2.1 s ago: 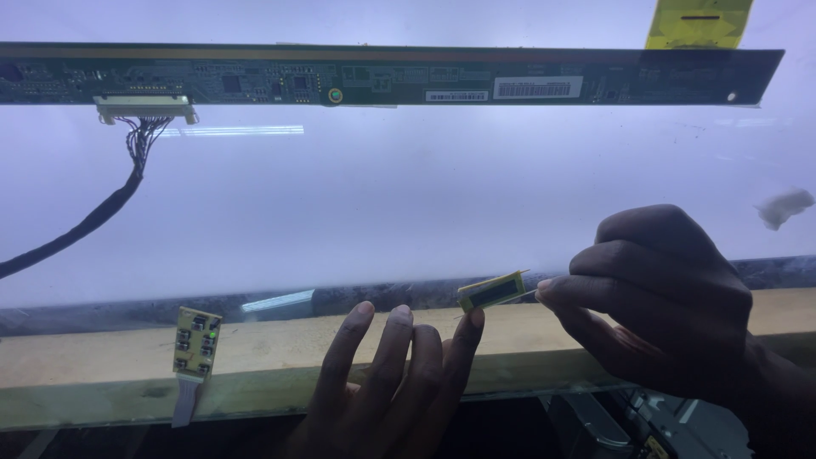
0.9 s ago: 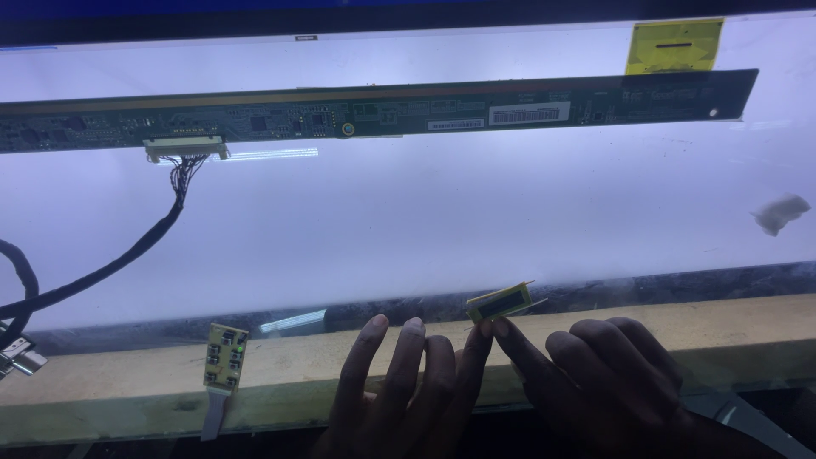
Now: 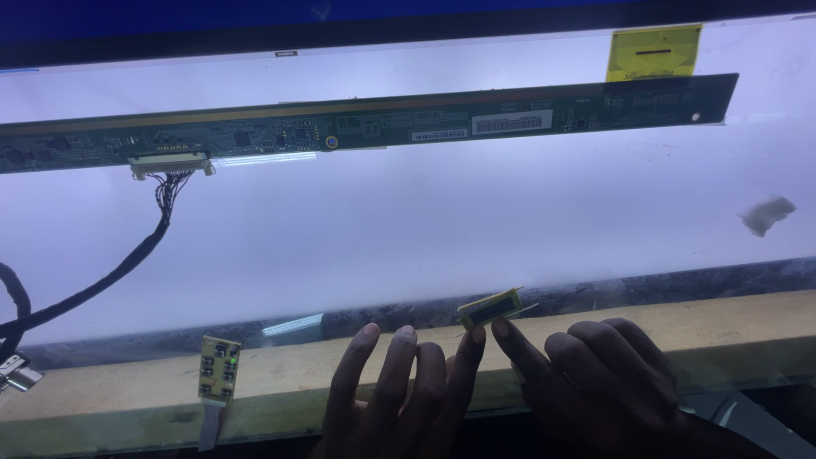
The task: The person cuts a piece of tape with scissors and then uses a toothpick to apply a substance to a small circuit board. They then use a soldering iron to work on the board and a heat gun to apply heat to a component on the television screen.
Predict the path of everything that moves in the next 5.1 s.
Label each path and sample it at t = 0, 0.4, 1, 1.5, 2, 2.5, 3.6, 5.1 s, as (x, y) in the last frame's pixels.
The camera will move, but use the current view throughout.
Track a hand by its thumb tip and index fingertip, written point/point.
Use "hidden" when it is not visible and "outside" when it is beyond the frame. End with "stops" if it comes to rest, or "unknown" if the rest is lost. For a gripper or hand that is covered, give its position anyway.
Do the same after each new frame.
small yellow flex film with black center: (490, 309) (489, 309) (487, 308) (488, 306) (488, 309) (482, 304) (470, 307) (470, 307)
small white cotton pad: (768, 215) (768, 215) (768, 215) (768, 215) (768, 215) (768, 215) (790, 217) outside
left hand: (457, 352)/(474, 325) (457, 347)/(474, 324) (453, 351)/(473, 326) (442, 345)/(475, 326) (427, 357)/(470, 333) (434, 358)/(464, 337) (410, 376)/(445, 357) (384, 313)/(401, 307)
right hand: (539, 345)/(498, 322) (542, 344)/(506, 320) (544, 347)/(516, 312) (558, 351)/(534, 318) (573, 335)/(545, 313) (573, 339)/(542, 314) (776, 228)/(798, 213) unknown

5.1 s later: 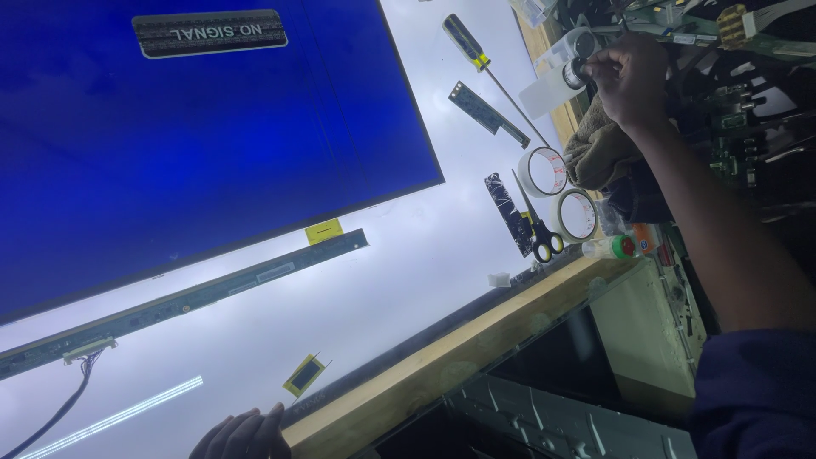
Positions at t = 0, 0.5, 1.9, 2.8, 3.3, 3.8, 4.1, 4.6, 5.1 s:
small yellow flex film with black center: (305, 375) (305, 375) (300, 363) (318, 362) stops
small white cotton pad: (580, 70) hidden (269, 391) (358, 294) stops
left hand: (267, 419)/(280, 410) (261, 417)/(275, 408) (241, 413)/(252, 396) (286, 374)/(280, 370) (288, 374)/(279, 375) stops
right hand: (581, 65)/(588, 65) (490, 204)/(494, 210) (280, 392)/(286, 405) (395, 339)/(400, 346) stops

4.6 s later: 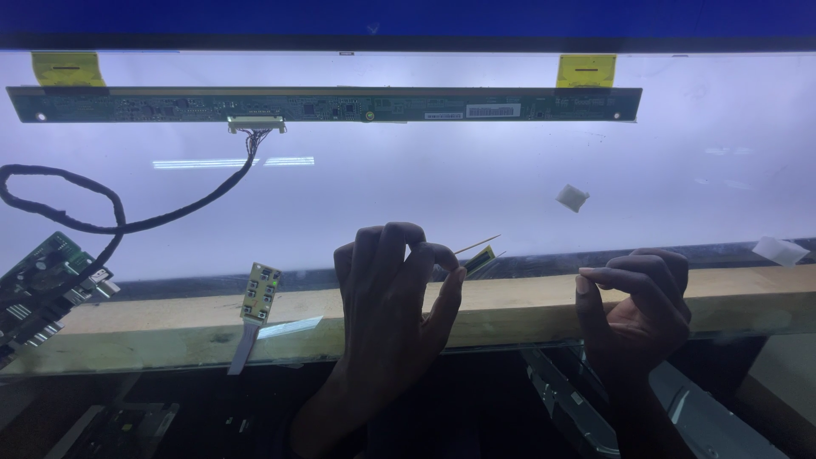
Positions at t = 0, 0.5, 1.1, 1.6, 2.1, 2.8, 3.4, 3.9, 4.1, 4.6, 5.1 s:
small yellow flex film with black center: (478, 261) (479, 266) (494, 282) (494, 282) (494, 282) (494, 282) (494, 282) (494, 282) (494, 276) (506, 270) (508, 270)
green circuit board strip with white back marked OK: hidden hidden hidden hidden outside outside outside outside outside (646, 266) (629, 279)
left hand: (455, 270)/(448, 267) (455, 273)/(446, 270) (479, 320)/(486, 306) (464, 316)/(465, 308) (455, 345)/(419, 376) (485, 361)/(437, 405) (459, 342)/(414, 380) (467, 329)/(450, 333) (486, 318)/(489, 300) (467, 278)/(494, 258) (466, 271)/(491, 249)
right hand: (585, 271)/(586, 281) (584, 270)/(588, 281) (588, 273)/(591, 280) (587, 274)/(590, 281) (664, 325)/(659, 329) outside outside unknown

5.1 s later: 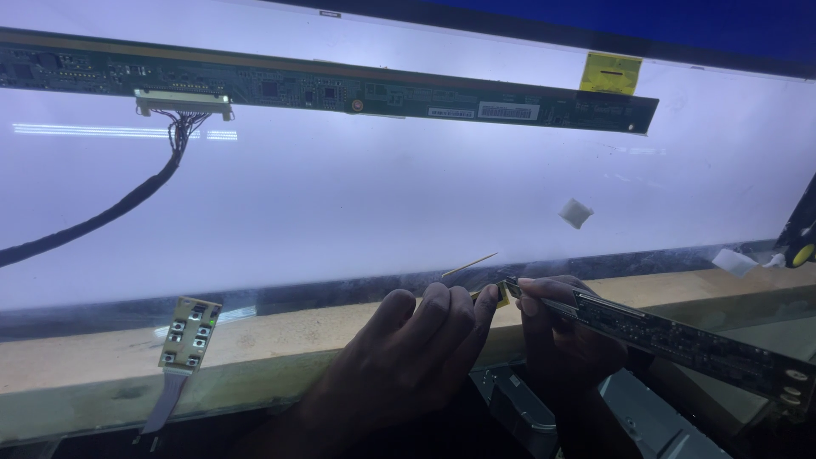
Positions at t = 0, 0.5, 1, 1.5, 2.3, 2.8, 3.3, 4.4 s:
green circuit board strip with white back marked OK: (676, 342) (671, 344) (617, 371) (678, 319) (662, 354) (649, 347) stops
right hand: (530, 291)/(527, 288) (536, 288)/(532, 287) (585, 304)/(551, 297) (557, 289)/(544, 280) (548, 287)/(544, 273) (535, 284)/(534, 277) (545, 284)/(545, 274) (539, 281)/(541, 277)

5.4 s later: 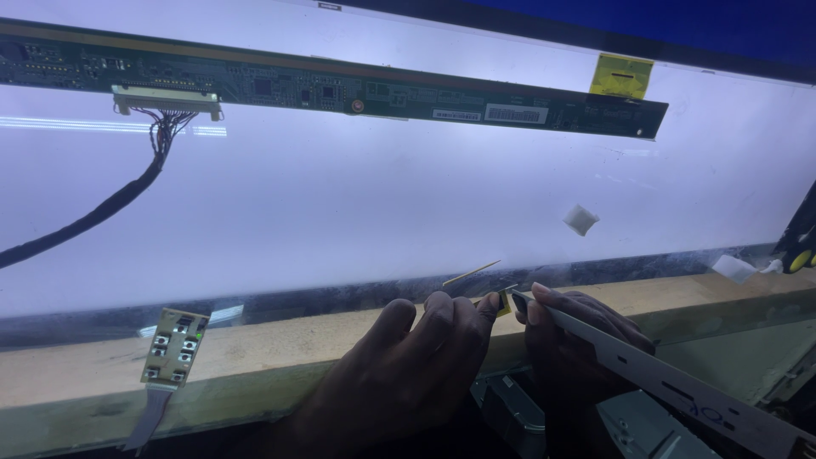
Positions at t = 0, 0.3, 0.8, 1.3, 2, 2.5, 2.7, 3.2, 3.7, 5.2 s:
small yellow flex film with black center: (500, 303) (501, 303) (487, 311) (501, 317) (511, 323) (488, 318) (486, 315) (485, 311) (486, 310) (482, 327)
green circuit board strip with white back marked OK: (666, 382) (679, 363) (656, 395) (681, 389) (683, 396) (658, 401) (655, 387) (651, 381) (648, 398) (671, 369)
left hand: (475, 318)/(491, 290) (475, 313)/(495, 289) (454, 356)/(480, 322) (500, 397)/(531, 376) (518, 337)/(499, 304) (477, 354)/(497, 332) (473, 356)/(492, 326) (469, 360)/(489, 321) (467, 354)/(489, 320) (462, 365)/(496, 353)
right hand: (544, 294)/(539, 287) (556, 291)/(558, 281) (529, 353)/(519, 347) (559, 355)/(546, 342) (562, 350)/(559, 340) (523, 324)/(532, 321) (521, 319)/(530, 318) (525, 316)/(535, 314) (521, 321)/(530, 316) (550, 326)/(563, 315)

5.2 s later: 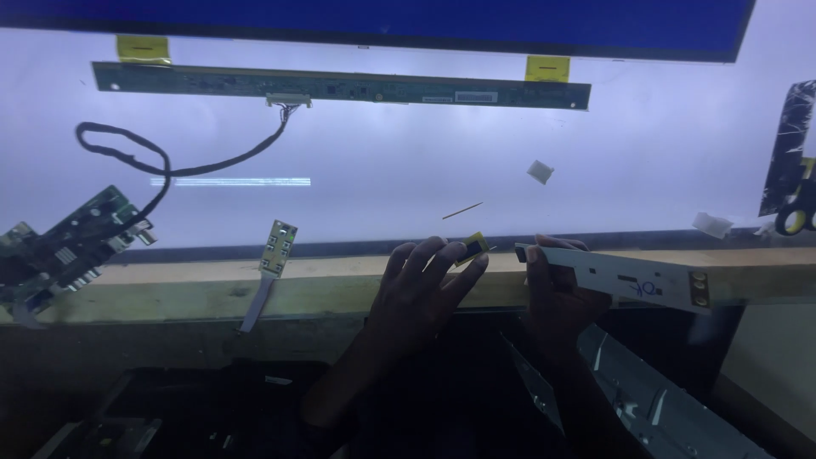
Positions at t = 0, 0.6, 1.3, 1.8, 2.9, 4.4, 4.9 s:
small yellow flex film with black center: (472, 247) (472, 274) (424, 339) outside outside hidden hidden
green circuit board strip with white back marked OK: (618, 277) (618, 272) (616, 251) hidden hidden hidden hidden
left hand: (460, 277)/(481, 263) (452, 271)/(508, 252) (422, 365)/(408, 287) outside outside unknown
right hand: (525, 250)/(537, 245) (539, 261)/(545, 249) (556, 280)/(553, 283) unknown

